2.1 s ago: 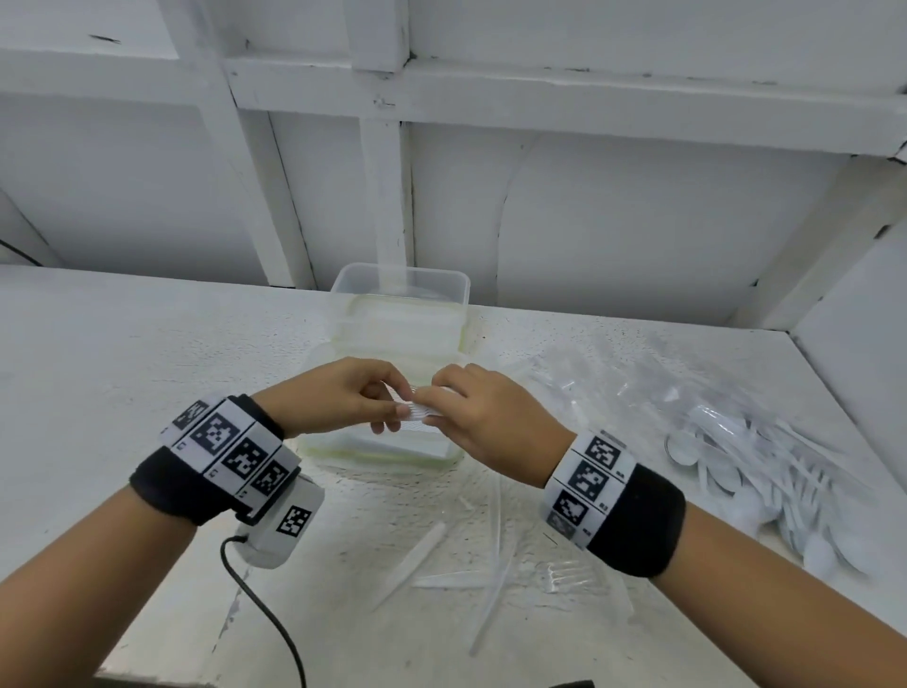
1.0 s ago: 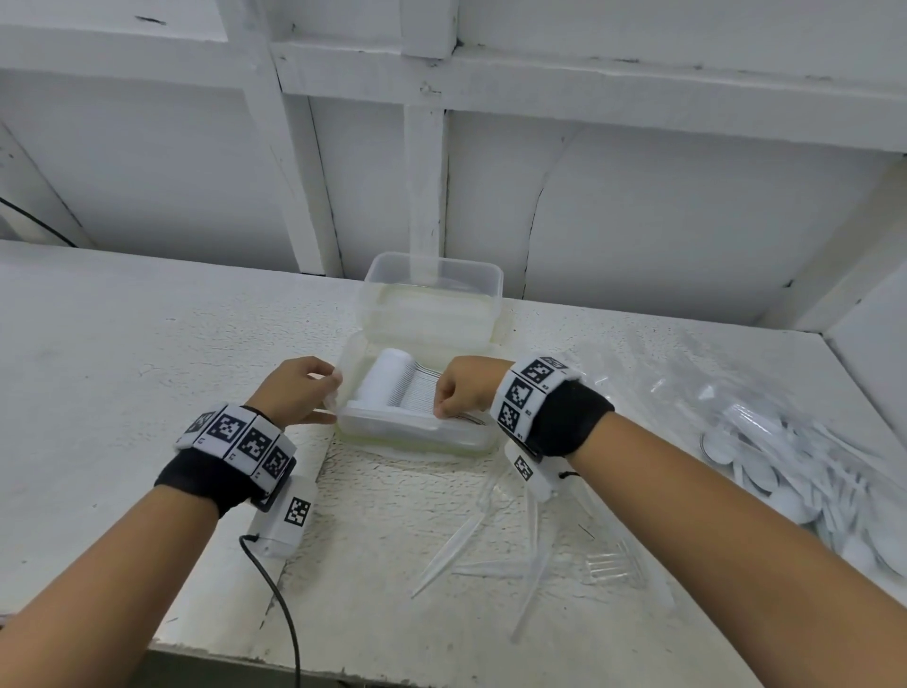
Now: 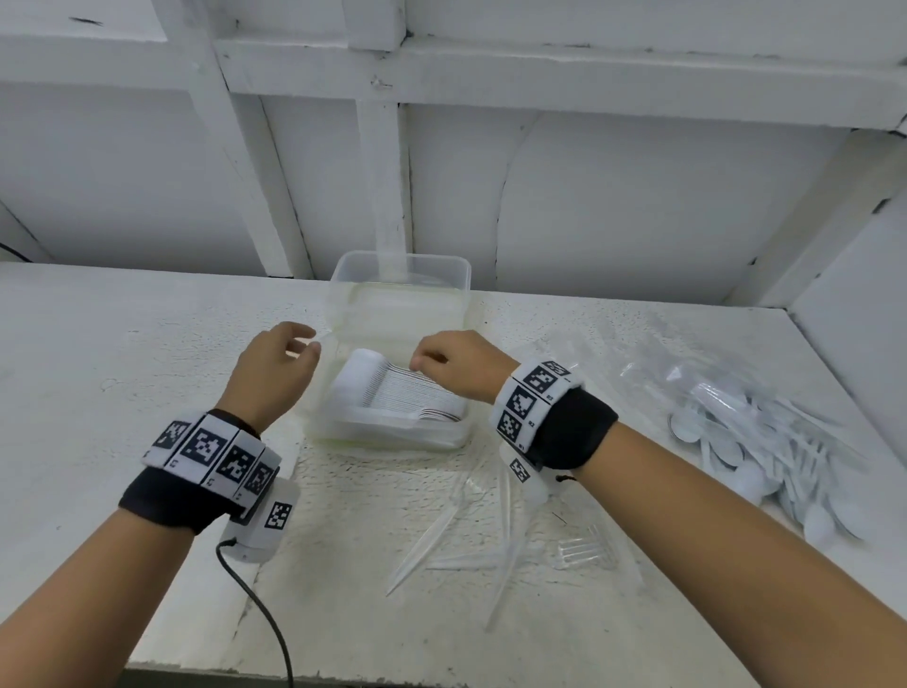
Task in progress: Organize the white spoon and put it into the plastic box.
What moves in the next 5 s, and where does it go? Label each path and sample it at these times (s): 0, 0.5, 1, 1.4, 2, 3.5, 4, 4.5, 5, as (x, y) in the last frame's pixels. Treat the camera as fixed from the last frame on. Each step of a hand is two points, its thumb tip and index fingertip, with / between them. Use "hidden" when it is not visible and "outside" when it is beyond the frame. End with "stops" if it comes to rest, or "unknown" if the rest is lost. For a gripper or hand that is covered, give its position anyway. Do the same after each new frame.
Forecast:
stack of white plastic spoons: hidden hidden hidden (683, 450) (580, 339) (671, 467) (636, 334) (589, 332) (671, 389)
small bunch of white plastic spoons: hidden hidden hidden hidden hidden (749, 448) (720, 488) (754, 430) (821, 394)
left hand: (316, 337)/(315, 328) (638, 397)/(637, 396) (671, 429)/(665, 427) (701, 433)/(687, 431) (556, 289)/(570, 305) (659, 458)/(646, 445) (644, 335)/(639, 341) (591, 280)/(608, 300) (684, 403)/(676, 384)
right hand: (415, 358)/(418, 368) (684, 411)/(674, 420) (736, 421)/(725, 434) (724, 408)/(709, 415) (657, 459)/(646, 452) (746, 461)/(737, 468) (713, 523)/(735, 516) (734, 428)/(779, 454) (834, 342)/(794, 373)

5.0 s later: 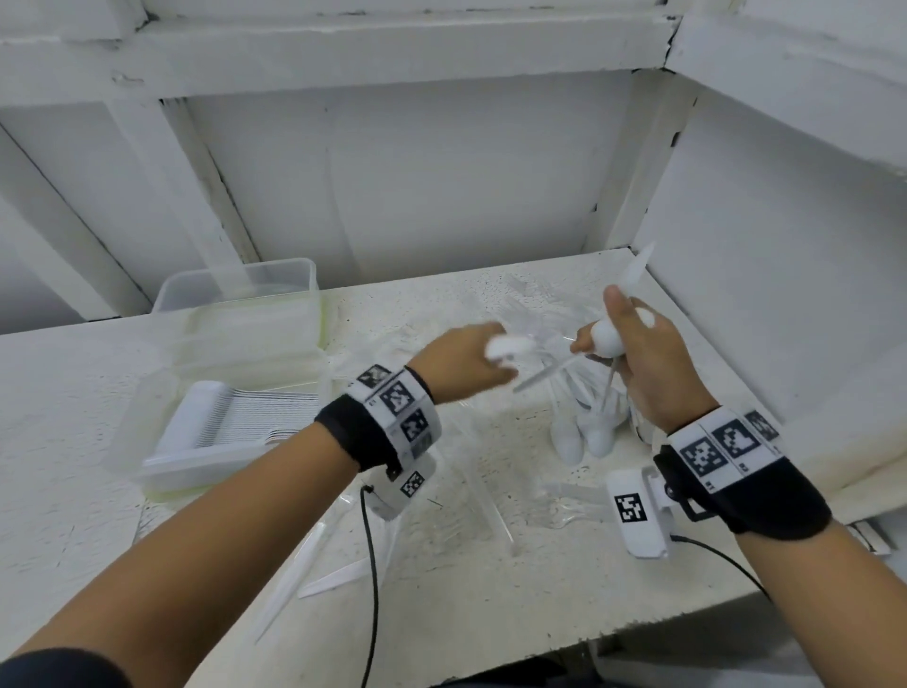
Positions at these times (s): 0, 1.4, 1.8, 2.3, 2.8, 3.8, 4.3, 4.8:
stack of white plastic spoons: (507, 352) (479, 301) (391, 318) (375, 335) (356, 370) (378, 413) (381, 422) (386, 420)
small bunch of white plastic spoons: (612, 329) (589, 424) (562, 430) (509, 372) (440, 307) (421, 306) (435, 317) (406, 320)
left hand: (518, 363)/(513, 345) (511, 289)/(509, 279) (422, 293)/(424, 296) (400, 293)/(414, 308) (395, 328)/(378, 352) (386, 376)/(386, 378) (372, 374)/(383, 360) (373, 340)/(428, 386)
right hand: (607, 279)/(594, 314) (594, 435)/(580, 417) (565, 451)/(562, 421) (525, 394)/(499, 379) (419, 354)/(411, 324) (395, 351)/(392, 333) (427, 360)/(455, 373) (394, 353)/(391, 349)

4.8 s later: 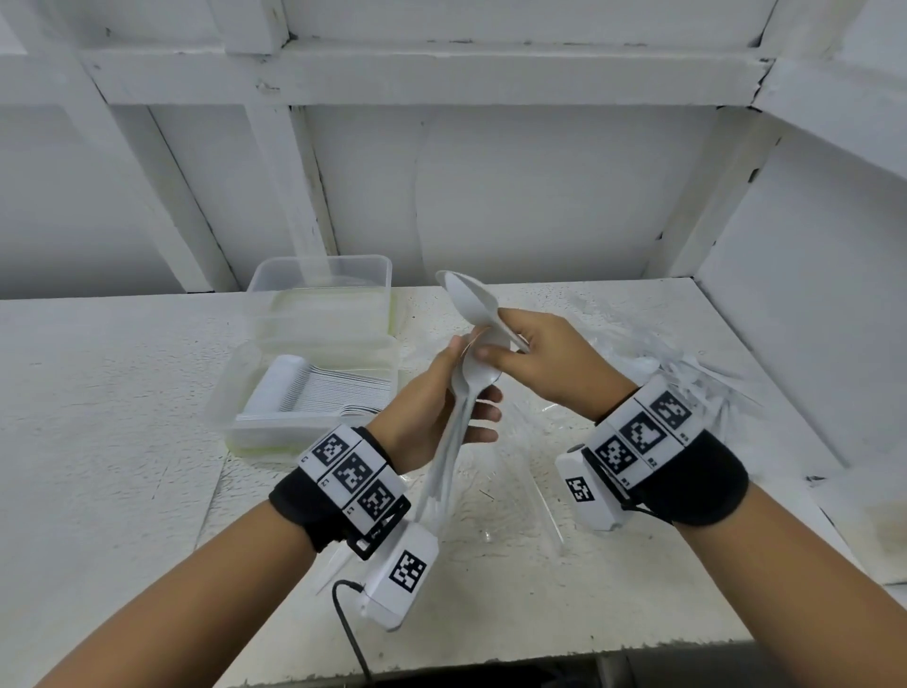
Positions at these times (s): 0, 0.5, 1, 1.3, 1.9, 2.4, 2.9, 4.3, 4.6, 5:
stack of white plastic spoons: (462, 404) (464, 411) (476, 419) (458, 405) (455, 404) (457, 398) (444, 380) (335, 379) (310, 375) (318, 412)
left hand: (459, 330)/(503, 378) (463, 327)/(501, 393) (474, 334)/(505, 351) (450, 328)/(474, 339) (450, 364)/(463, 339) (443, 332)/(454, 326) (415, 313)/(424, 315) (323, 369)/(314, 347) (283, 317)/(281, 322) (223, 362)/(231, 353)
right hand: (477, 344)/(472, 341) (467, 353)/(466, 347) (467, 347)/(474, 337) (476, 341)/(486, 315) (466, 377)/(463, 381) (464, 374)/(456, 364) (447, 401)/(449, 391) (329, 375)/(335, 364) (318, 362)/(323, 353) (326, 395)/(322, 385)

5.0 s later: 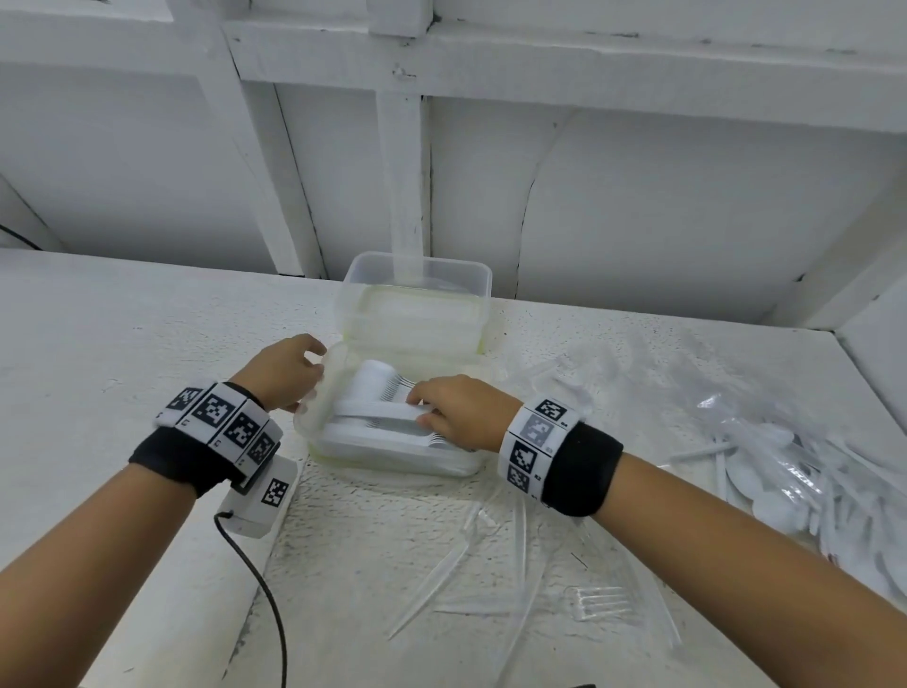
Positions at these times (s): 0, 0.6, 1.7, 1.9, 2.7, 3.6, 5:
stack of white plastic spoons: (385, 411) (382, 426) stops
stack of white plastic spoons: hidden hidden hidden hidden hidden (669, 403) (611, 401)
small bunch of white plastic spoons: hidden hidden hidden hidden hidden (802, 466) (750, 461)
left hand: (317, 362)/(323, 352) (320, 364)/(328, 352) (455, 334)/(468, 330) (614, 400)/(626, 399) (735, 567)/(746, 518) (714, 359)/(707, 377) (649, 379)/(643, 381)
right hand: (417, 416)/(410, 401) (409, 424)/(404, 418) (582, 369)/(565, 369) (693, 421)/(671, 422) (798, 518)/(779, 481) (797, 467)/(780, 422) (760, 486)/(748, 469)

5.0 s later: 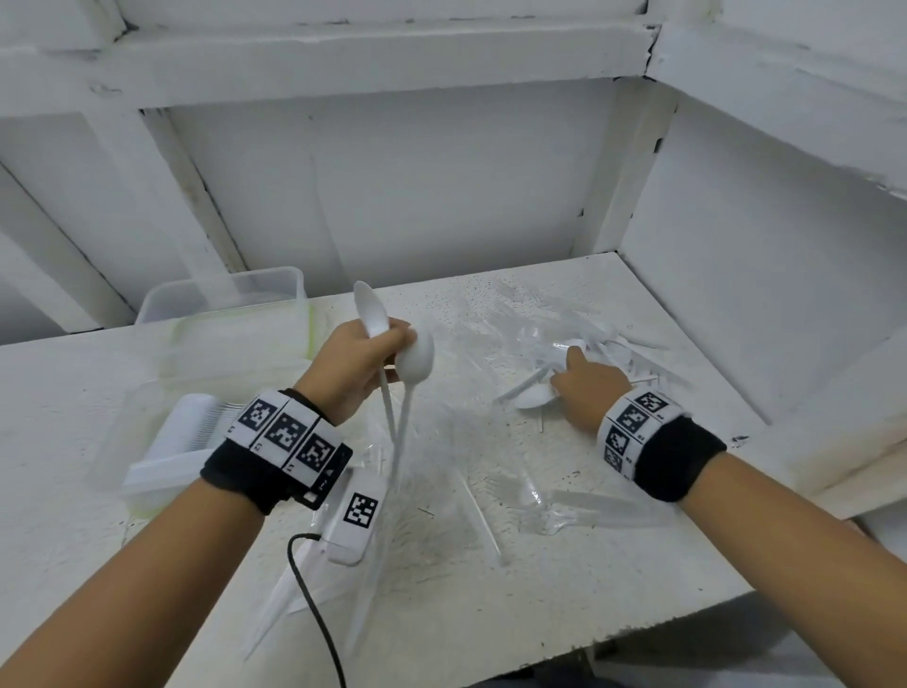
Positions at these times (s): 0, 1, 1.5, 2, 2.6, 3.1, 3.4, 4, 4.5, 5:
stack of white plastic spoons: (394, 362) (461, 373) (513, 375) (551, 350) (528, 380) (521, 386) (499, 377) (378, 349) (357, 354) (301, 393)
small bunch of white plastic spoons: (556, 376) (581, 330) (574, 338) (643, 326) (616, 330) (595, 337) (568, 358) (531, 391) (537, 386) (438, 308)
left hand: (421, 332)/(416, 336) (461, 342)/(476, 330) (523, 366)/(526, 334) (549, 368)/(539, 374) (513, 393)/(500, 396) (506, 403)/(496, 406) (478, 386)/(472, 406) (368, 373)/(386, 384) (351, 384)/(373, 386) (311, 426)/(333, 429)
right hand: (564, 394)/(558, 384) (563, 346)/(552, 325) (524, 366)/(542, 326) (627, 343)/(611, 358) (604, 338)/(586, 355) (583, 353)/(572, 372) (569, 381)/(569, 398) (529, 411)/(558, 418) (542, 413)/(555, 422) (414, 314)/(413, 333)

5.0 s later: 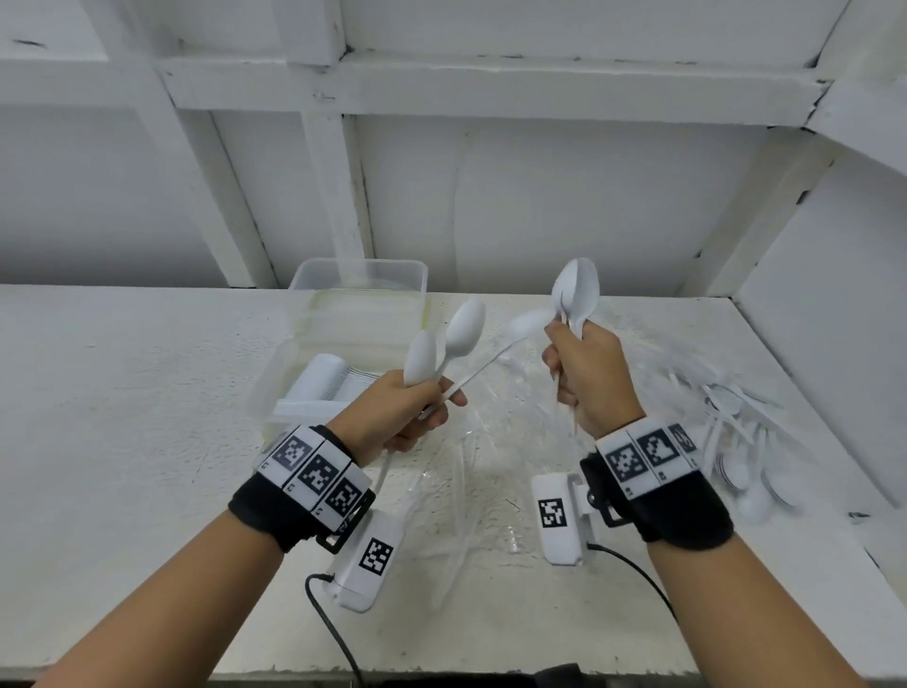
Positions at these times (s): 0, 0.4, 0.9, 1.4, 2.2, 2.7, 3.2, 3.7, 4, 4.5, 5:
stack of white plastic spoons: (439, 366) (403, 377) (422, 377) (405, 376) (443, 387) (457, 418) (444, 427) (424, 419) (440, 417) (443, 403) (438, 385)
small bunch of white plastic spoons: (574, 315) (508, 303) (480, 318) (501, 314) (486, 301) (474, 329) (476, 380) (471, 377) hidden hidden hidden
left hand: (442, 397)/(460, 403) (403, 389)/(401, 413) (437, 387)/(418, 373) (403, 347)/(395, 377) (442, 353)/(469, 347) (456, 351)/(474, 365) (434, 346)/(461, 359) (419, 373)/(428, 352) (430, 345)/(441, 364) (434, 350)/(444, 345) (402, 326)/(435, 335)
right hand: (548, 316)/(545, 333) (479, 313)/(492, 336) (463, 324)/(459, 337) (482, 331)/(491, 347) (461, 322)/(460, 317) (453, 352)/(463, 340) (460, 384)/(448, 409) (469, 387)/(472, 391) (449, 395)/(450, 409) (446, 391)/(451, 419) (442, 405)/(450, 417)

